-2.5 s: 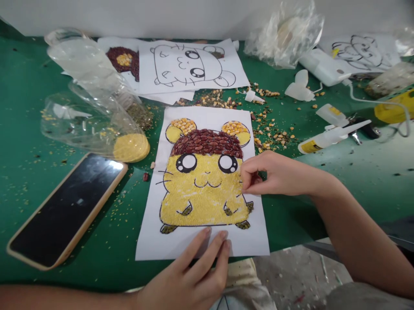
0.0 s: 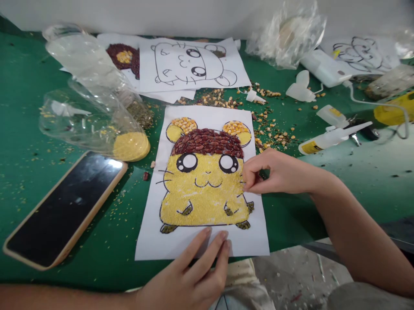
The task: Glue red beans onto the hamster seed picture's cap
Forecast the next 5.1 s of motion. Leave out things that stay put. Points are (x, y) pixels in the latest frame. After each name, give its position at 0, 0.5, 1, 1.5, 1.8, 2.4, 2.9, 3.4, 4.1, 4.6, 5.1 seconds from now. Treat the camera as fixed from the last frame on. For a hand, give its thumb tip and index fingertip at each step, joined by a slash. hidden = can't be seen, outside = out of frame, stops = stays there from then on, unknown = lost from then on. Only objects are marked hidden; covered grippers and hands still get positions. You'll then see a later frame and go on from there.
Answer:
right hand: (251, 189)/(256, 192) (248, 193)/(253, 194) (251, 189)/(255, 192) (250, 190)/(255, 190) (249, 191)/(255, 192) (249, 191)/(256, 191) (251, 194)/(260, 194) (252, 194)/(247, 194) (247, 193)/(243, 197) (251, 194)/(250, 197) (248, 195)/(247, 194)

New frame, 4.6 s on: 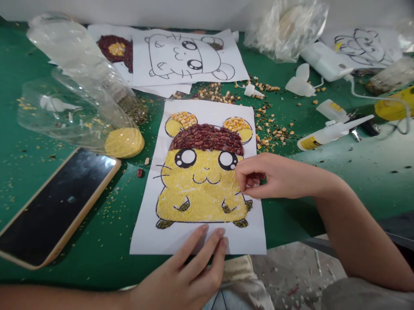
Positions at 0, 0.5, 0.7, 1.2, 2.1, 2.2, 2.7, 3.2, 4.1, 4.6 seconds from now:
right hand: (248, 191)/(247, 194) (245, 192)/(244, 191) (249, 192)/(245, 190) (246, 191)/(246, 188) (248, 190)/(249, 189) (249, 191)/(250, 190) (251, 188)/(241, 188) (247, 190)/(244, 196) (243, 190)/(245, 194) (257, 160)/(255, 162)

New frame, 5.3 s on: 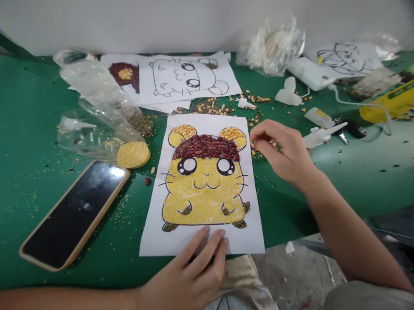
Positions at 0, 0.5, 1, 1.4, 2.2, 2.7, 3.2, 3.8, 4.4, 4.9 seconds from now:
right hand: (259, 140)/(251, 145) (253, 207)/(240, 180) (251, 210)/(257, 164) (236, 222)/(230, 175) (236, 222)/(230, 178) (229, 200)/(242, 160) (213, 200)/(232, 161) (205, 201)/(219, 163) (204, 202)/(211, 164) (220, 197)/(231, 159)

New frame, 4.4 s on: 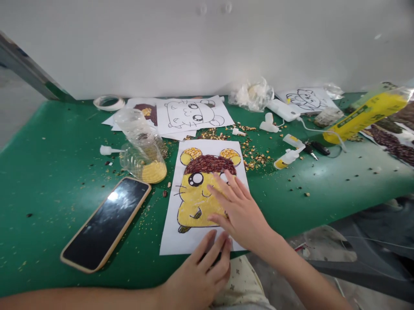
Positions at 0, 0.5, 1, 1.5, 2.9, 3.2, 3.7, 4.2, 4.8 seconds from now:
small white glue bottle with yellow label and long nozzle: (287, 158) (287, 158) (287, 158) (287, 158) (273, 168) (284, 181) (261, 161) (253, 173) (255, 171)
left hand: (224, 278)/(228, 261) (224, 281)/(229, 261) (224, 283)/(230, 260) (223, 279)/(231, 258) (223, 280)/(228, 259) (229, 280)/(235, 259) (269, 164)/(275, 157) (259, 177)/(265, 167) (266, 176)/(268, 168)
right hand: (213, 206)/(216, 177) (224, 202)/(230, 173) (241, 200)/(251, 174) (244, 207)/(247, 183) (270, 172)/(268, 161) (276, 186)/(283, 178) (257, 171)/(247, 155) (250, 181)/(241, 170) (249, 186)/(245, 168)

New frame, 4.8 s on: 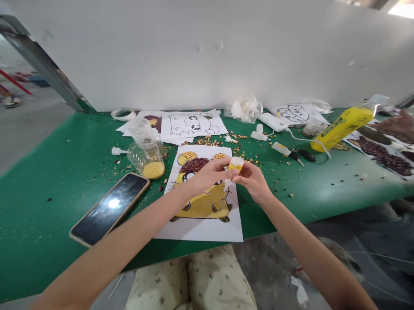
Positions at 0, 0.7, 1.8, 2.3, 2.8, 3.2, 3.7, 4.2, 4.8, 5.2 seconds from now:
small white glue bottle with yellow label and long nozzle: (235, 167) (234, 168) (233, 170) (233, 157) (231, 158) (235, 166) (235, 170) (235, 171) (232, 163) (235, 166)
left hand: (241, 170)/(246, 165) (236, 174)/(238, 172) (230, 173)/(236, 176) (240, 161)/(241, 150) (244, 166)/(240, 156) (245, 174)/(244, 169) (239, 178)/(242, 176) (234, 176)/(237, 180) (241, 166)/(237, 158) (240, 164)/(248, 155)
right hand: (229, 179)/(229, 166) (232, 178)/(227, 160) (230, 178)/(228, 163) (235, 171)/(238, 165) (232, 173)/(236, 166) (236, 179)/(233, 155) (231, 182)/(229, 161) (229, 181)/(230, 164) (239, 166)/(233, 161) (232, 175)/(231, 160)

